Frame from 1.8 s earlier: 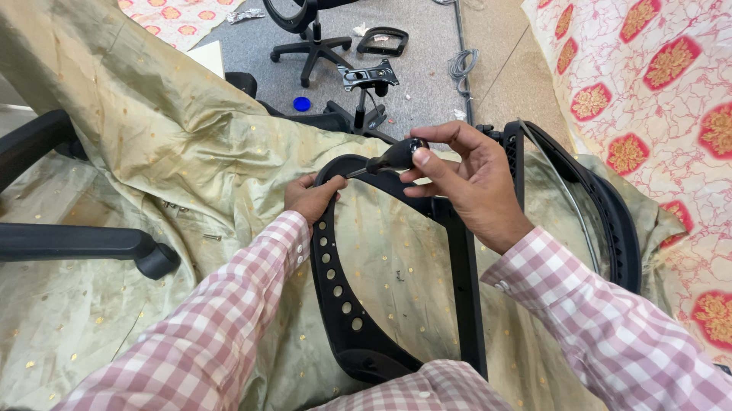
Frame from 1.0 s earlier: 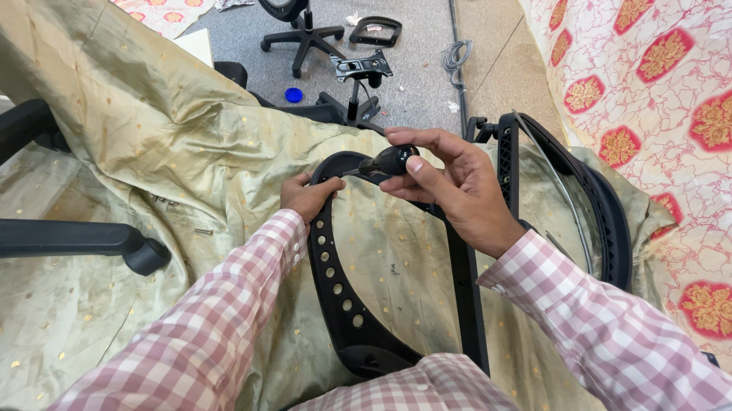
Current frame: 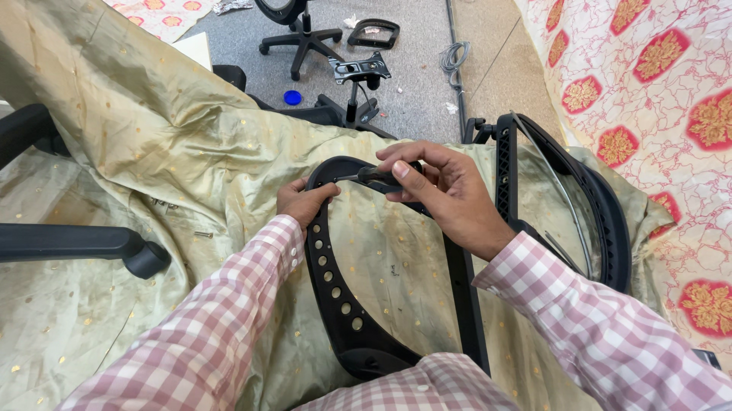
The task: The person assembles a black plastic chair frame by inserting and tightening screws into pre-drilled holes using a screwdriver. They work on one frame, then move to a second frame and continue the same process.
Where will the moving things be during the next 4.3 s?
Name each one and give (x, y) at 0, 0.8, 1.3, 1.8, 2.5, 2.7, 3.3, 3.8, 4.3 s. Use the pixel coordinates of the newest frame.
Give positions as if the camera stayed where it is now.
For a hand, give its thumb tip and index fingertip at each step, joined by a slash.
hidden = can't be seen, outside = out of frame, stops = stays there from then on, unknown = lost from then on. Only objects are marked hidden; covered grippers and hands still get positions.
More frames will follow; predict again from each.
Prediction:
black-handled screwdriver: (375, 176) (379, 162) (383, 156) (363, 155) (361, 160) (362, 160) (367, 160) (447, 216) (458, 253)
black perforated armrest frame: (325, 268) (325, 269) (318, 254) (318, 258) (318, 265) (317, 265) (317, 266) (317, 263) (324, 268)
left hand: (338, 190)/(332, 186) (333, 190)/(328, 187) (311, 165)/(320, 185) (314, 175)/(318, 189) (312, 180)/(319, 197) (312, 180)/(318, 198) (311, 182)/(317, 203) (316, 188)/(318, 200) (322, 234)/(313, 196)
right hand: (399, 168)/(384, 160) (393, 172)/(395, 138) (406, 164)/(404, 127) (379, 161)/(374, 140) (364, 165)/(376, 144) (362, 163)/(380, 145) (372, 169)/(391, 142) (461, 218)/(469, 194) (470, 261)/(482, 239)

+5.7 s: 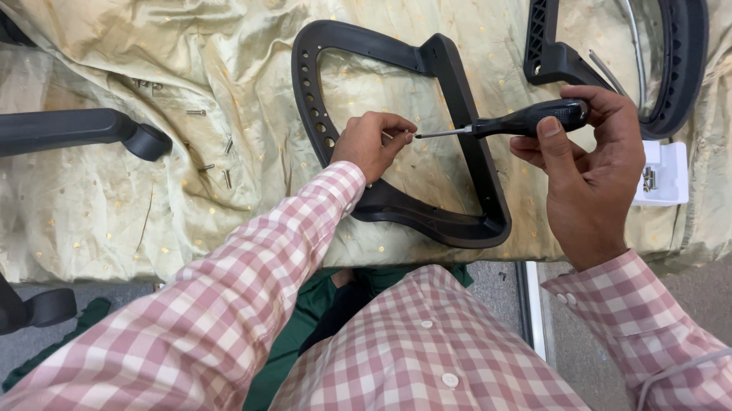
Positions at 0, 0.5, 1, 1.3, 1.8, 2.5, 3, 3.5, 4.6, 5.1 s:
black-handled screwdriver: (508, 124) (518, 148) (513, 172) (526, 174) (531, 161) (531, 163) (531, 170) (514, 172) (480, 183) (466, 173)
small screw: (411, 135) (424, 160) (425, 163) (425, 165) (426, 169) (429, 173) (428, 187) (433, 194) hidden hidden
left hand: (408, 138)/(412, 130) (415, 178)/(425, 154) (423, 200)/(423, 193) (428, 205)/(436, 191) (423, 175)/(424, 168) (424, 177)/(427, 170) (423, 195)/(424, 181) (408, 186)/(437, 171) (420, 204)/(430, 198) (420, 202)/(432, 202)
right hand: (546, 122)/(563, 102) (561, 147)/(574, 126) (563, 157)/(572, 137) (602, 151)/(596, 137) (621, 149)/(605, 143) (619, 148)/(604, 145) (618, 145)/(603, 153) (527, 165)/(552, 136) (499, 180)/(501, 127) (485, 170)/(503, 151)

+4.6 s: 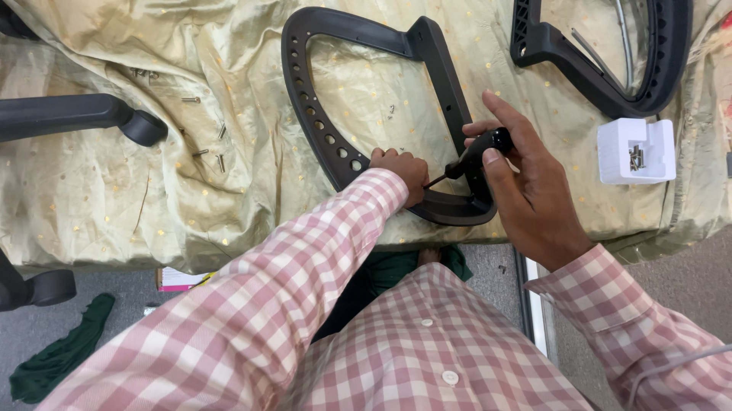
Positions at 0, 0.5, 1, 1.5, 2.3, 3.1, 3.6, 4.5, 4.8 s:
black-handled screwdriver: (469, 159) (456, 150) (454, 144) (456, 146) (449, 149) (451, 144) (452, 143) (457, 149) (448, 146)
right hand: (487, 155)/(488, 103) (474, 146)/(490, 125) (466, 142)/(483, 118) (476, 148)/(479, 118) (464, 146)/(480, 127) (466, 134)/(492, 122) (463, 149)/(473, 117) (445, 149)/(464, 110) (448, 153)/(465, 107)

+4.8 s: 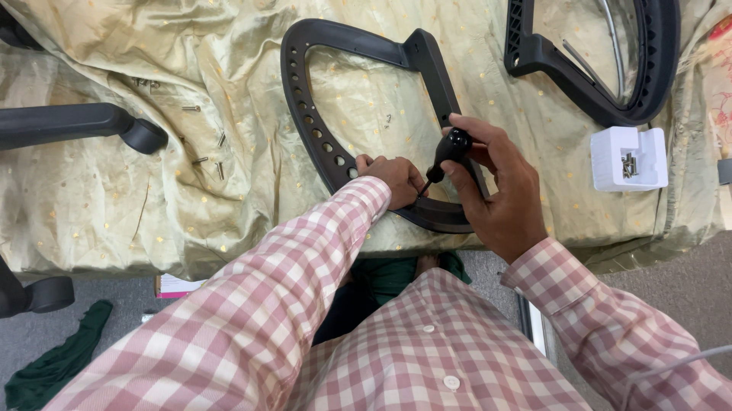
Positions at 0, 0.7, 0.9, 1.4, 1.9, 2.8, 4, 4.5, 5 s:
black-handled screwdriver: (445, 158) (441, 161) (442, 160) (444, 164) (443, 165) (452, 167) (513, 151) stops
black perforated armrest frame: (311, 127) (310, 129) (311, 127) (311, 128) (311, 129) (311, 128) (316, 139) stops
left hand: (411, 197)/(424, 201) (412, 200)/(423, 202) (411, 197)/(424, 203) (411, 199)/(424, 202) (412, 198)/(425, 202) (412, 197)/(426, 202) (433, 189)/(422, 194) (391, 225)/(386, 214) (404, 201)/(395, 214)
right hand: (445, 164)/(461, 120) (450, 168)/(454, 130) (432, 160)/(454, 133) (442, 169)/(467, 137) (436, 171)/(472, 138) (445, 182)/(475, 136) (531, 186)/(558, 142) (495, 202)/(503, 179) (476, 208)/(490, 200)

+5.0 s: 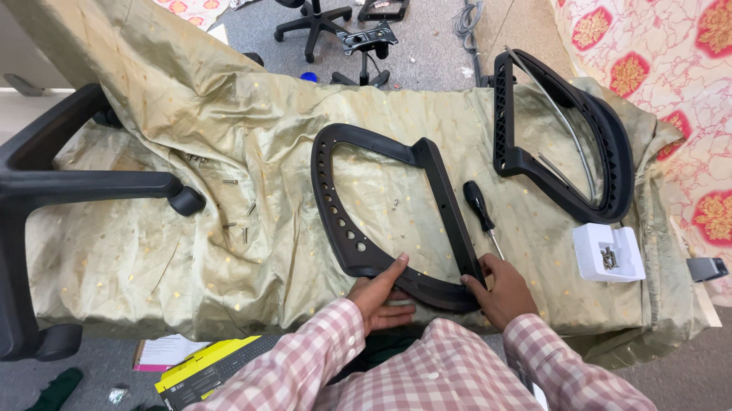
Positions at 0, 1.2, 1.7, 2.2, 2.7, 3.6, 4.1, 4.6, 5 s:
black perforated armrest frame: (332, 210) (82, 138) (89, 149) (117, 154) stops
black ribbed armrest frame: (607, 137) (607, 137) (607, 137) (607, 137) (607, 137) (607, 137) (610, 114) (618, 110) (571, 106)
curved silver trim strip: (575, 140) (575, 140) (575, 140) (575, 140) (575, 140) (632, 91) (602, 113) (609, 113) (551, 104)
left hand: (403, 264)/(395, 280) (122, 212)/(131, 217) (140, 191)/(131, 202) (324, 244)/(308, 213) (345, 268)/(331, 234) (352, 266)/(335, 234) (354, 265)/(338, 233) (360, 270)/(347, 237) (380, 254)/(375, 233)
right hand: (465, 275)/(477, 270) (437, 304)/(444, 273) (439, 305)/(443, 277) (503, 233)/(518, 225) (534, 207)/(561, 176) (559, 181)/(558, 174) (535, 201)/(548, 169) (555, 186)/(568, 173) (555, 192)/(568, 176)

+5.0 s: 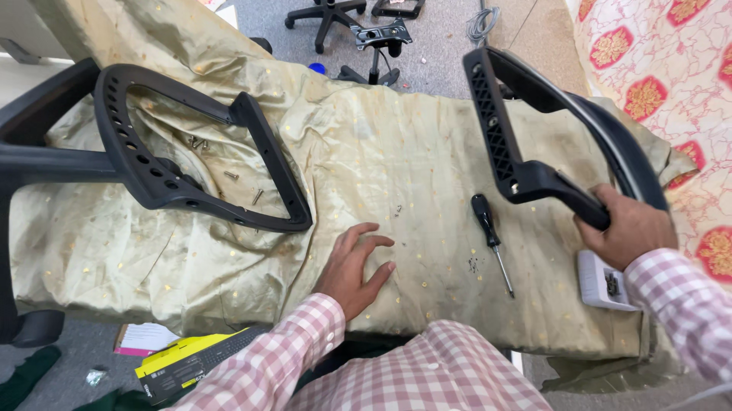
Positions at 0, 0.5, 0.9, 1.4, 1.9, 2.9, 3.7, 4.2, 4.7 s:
black-handled screwdriver: (491, 236) (491, 236) hidden hidden hidden (544, 247) (458, 278) (460, 283) (446, 294)
black ribbed armrest frame: (612, 135) (471, 191) (485, 197) (482, 198) (484, 195) (486, 194) (490, 192) (486, 190) (483, 190)
curved silver trim strip: (594, 134) (456, 191) (477, 201) (477, 203) (474, 200) (479, 198) (483, 197) (478, 194) (476, 195)
left hand: (391, 269)/(387, 246) (406, 253)/(391, 233) (381, 246)/(376, 220) (402, 271)/(404, 268) (403, 271)/(405, 269) (399, 268)/(404, 269) (401, 268)/(403, 266) (400, 264)/(401, 258) (398, 263)/(400, 260)
right hand: (578, 217)/(592, 202) (457, 277)/(466, 260) (417, 293)/(436, 276) (431, 285)/(431, 278) (526, 278)/(536, 255) (516, 293)/(502, 298) (475, 318)/(471, 331) (474, 329)/(467, 334) (459, 337)/(459, 344)

